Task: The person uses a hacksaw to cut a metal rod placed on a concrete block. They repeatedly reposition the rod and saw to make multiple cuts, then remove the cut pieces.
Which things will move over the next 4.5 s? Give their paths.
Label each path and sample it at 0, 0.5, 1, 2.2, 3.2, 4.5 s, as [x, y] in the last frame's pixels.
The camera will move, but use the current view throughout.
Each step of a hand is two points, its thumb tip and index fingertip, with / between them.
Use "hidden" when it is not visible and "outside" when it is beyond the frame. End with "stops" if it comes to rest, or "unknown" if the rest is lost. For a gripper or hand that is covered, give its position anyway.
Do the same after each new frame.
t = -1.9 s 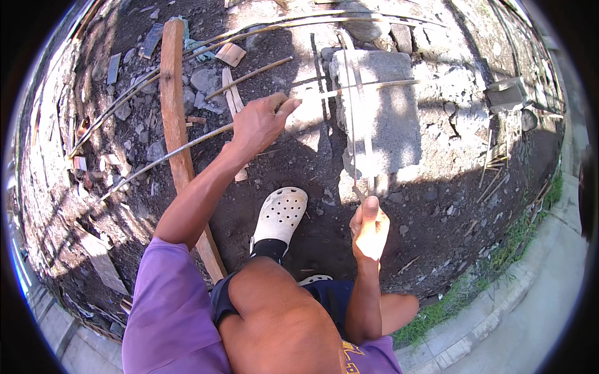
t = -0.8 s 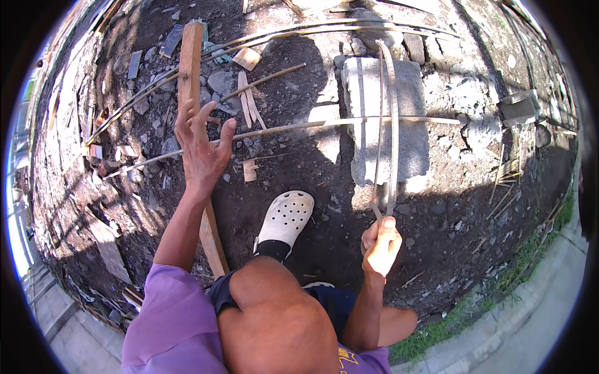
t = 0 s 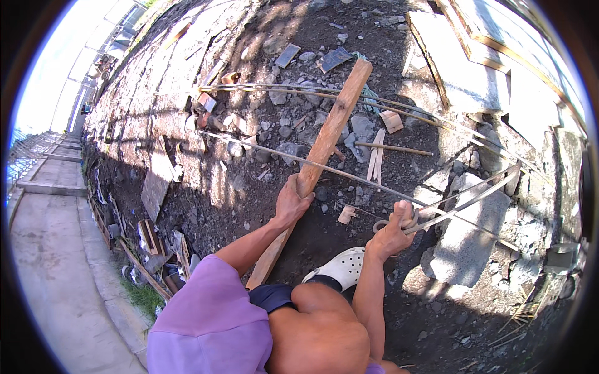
hacksaw with bent metal frame: [454, 201] [452, 222] [464, 216] [454, 210] [470, 309] [472, 265]
long metal rebar rod: [348, 176] [348, 176] [348, 176] [348, 176] [390, 197] [353, 181]
long wooden plank: [315, 164] [312, 169] [305, 172] [230, 143] [291, 163] [291, 163]
left hand: [312, 195]/[299, 176] [313, 200]/[300, 181] [300, 207]/[289, 182] [236, 166]/[220, 157] [409, 217]/[395, 210] [368, 190]/[345, 191]
right hand: [402, 202]/[406, 206] [406, 197]/[400, 199] [431, 201]/[425, 193] [440, 217]/[433, 212] [431, 327]/[415, 334] [423, 312]/[413, 325]

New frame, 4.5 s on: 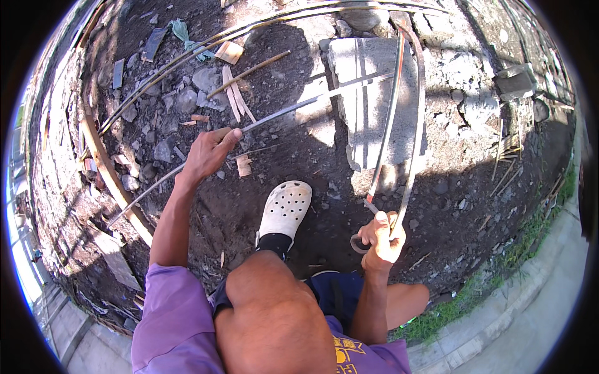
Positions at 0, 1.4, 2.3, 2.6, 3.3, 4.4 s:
hacksaw with bent metal frame: [405, 131] [401, 132] [397, 132] [395, 132] [333, 112] [496, 175]
long metal rebar rod: [245, 129] [242, 143] [252, 145] [254, 142] [254, 144] [283, 184]
left hand: [239, 131]/[225, 147] [254, 145]/[251, 141] [256, 152]/[252, 143] [265, 147]/[262, 136] [300, 130]/[293, 133] [442, 201]/[441, 198]
right hand: [382, 214]/[381, 233] [379, 212]/[385, 234] [375, 212]/[380, 232] [375, 211]/[380, 232] [354, 175]/[350, 199] [495, 235]/[468, 241]

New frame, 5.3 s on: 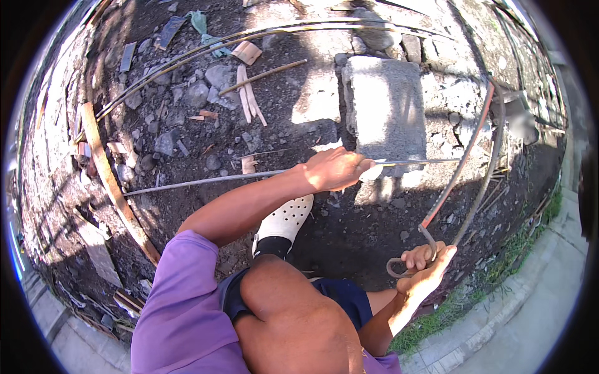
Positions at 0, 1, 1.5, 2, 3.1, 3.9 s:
hacksaw with bent metal frame: [470, 185] [420, 163] [426, 169] [430, 165] [434, 164] [435, 164]
long metal rebar rod: [285, 171] [305, 140] [310, 149] [267, 183] [282, 179] [262, 176]
left hand: [371, 164]/[357, 174] [345, 141]/[338, 140] [345, 149]/[337, 153] [359, 183]/[350, 184] [365, 173]/[355, 179] [248, 186]/[234, 181]
right hand: [460, 250]/[431, 260] [407, 246]/[393, 256] [414, 248]/[399, 258] [434, 234]/[410, 250] [437, 235]/[413, 252] [437, 234]/[416, 249]

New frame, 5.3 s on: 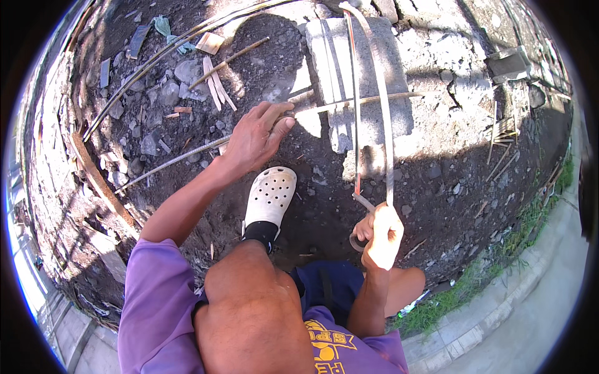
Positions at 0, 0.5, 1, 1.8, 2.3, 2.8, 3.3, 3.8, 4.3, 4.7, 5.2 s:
hacksaw with bent metal frame: [373, 122] [339, 108] [327, 106] [325, 105] [329, 116] [331, 126] [325, 102] [322, 101] [316, 99] [315, 102] [320, 98]
long metal rebar rod: [260, 126] [248, 130] [244, 132] [246, 134] [245, 134] [244, 136] [238, 137] [241, 135] [237, 127] [238, 127] [234, 132]
left hand: [291, 125]/[288, 108] [300, 117]/[301, 117] [308, 115]/[306, 112] [312, 115]/[302, 122] [313, 113]/[305, 122] [315, 116]/[305, 125] [312, 125]/[298, 132] [309, 118]/[302, 120] [308, 112]/[291, 112] [307, 112]/[295, 112] [309, 113]/[302, 116]
right hand: [377, 210]/[371, 216] [347, 169]/[345, 191] [337, 169]/[339, 190] [336, 174]/[336, 206] [336, 186]/[337, 214] [340, 196]/[340, 224] [336, 169]/[335, 198] [332, 165]/[332, 199] [329, 157]/[329, 185] [330, 157]/[329, 187] [335, 158]/[338, 188]

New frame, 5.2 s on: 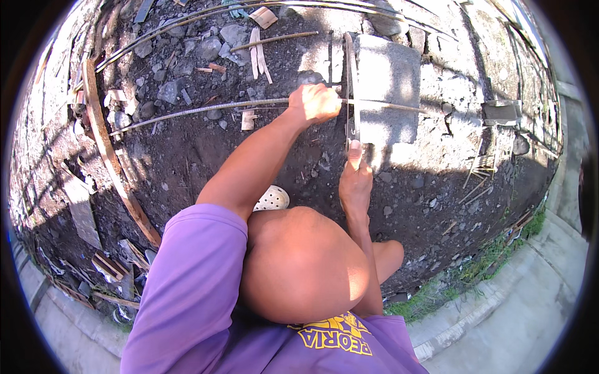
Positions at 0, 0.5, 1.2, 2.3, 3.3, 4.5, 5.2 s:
hacksaw with bent metal frame: [354, 95] [354, 88] [355, 139] [348, 87] [341, 78] [351, 142] [352, 105]
long metal rebar rod: [262, 102] [263, 102] [268, 109] [232, 111] [241, 106] [268, 109] [270, 108]
left hand: [335, 105]/[326, 107] [333, 107]/[327, 107] [334, 112]/[328, 113] [328, 111]/[323, 112] [327, 109]/[313, 105] [332, 110]/[327, 107] [332, 109]/[325, 109]
right hand: [355, 145]/[346, 172] [357, 140]/[347, 165] [356, 189]/[344, 212] [352, 138]/[345, 161] [347, 129]/[341, 145] [355, 189]/[342, 213] [356, 164]/[346, 191]

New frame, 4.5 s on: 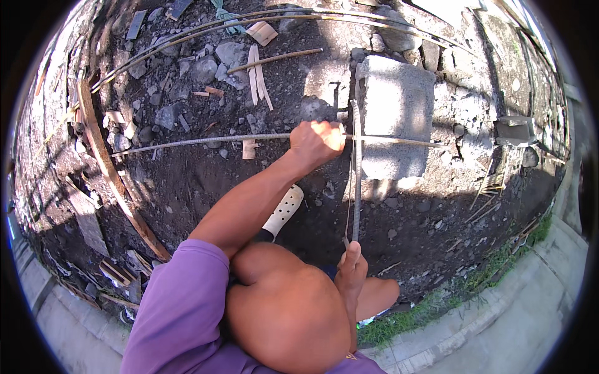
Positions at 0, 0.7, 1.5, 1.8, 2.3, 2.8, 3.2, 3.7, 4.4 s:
hacksaw with bent metal frame: [356, 178] [359, 137] [357, 173] [357, 113] [356, 109] [357, 112] [356, 141] [355, 146] [358, 126]
right hand: [357, 229]/[343, 249] [360, 203]/[349, 227] [353, 238]/[342, 256] [355, 184]/[347, 200] [357, 181]/[350, 202] [355, 179]/[347, 198] [353, 204]/[345, 222] [352, 209]/[345, 228] [352, 199]/[346, 215]

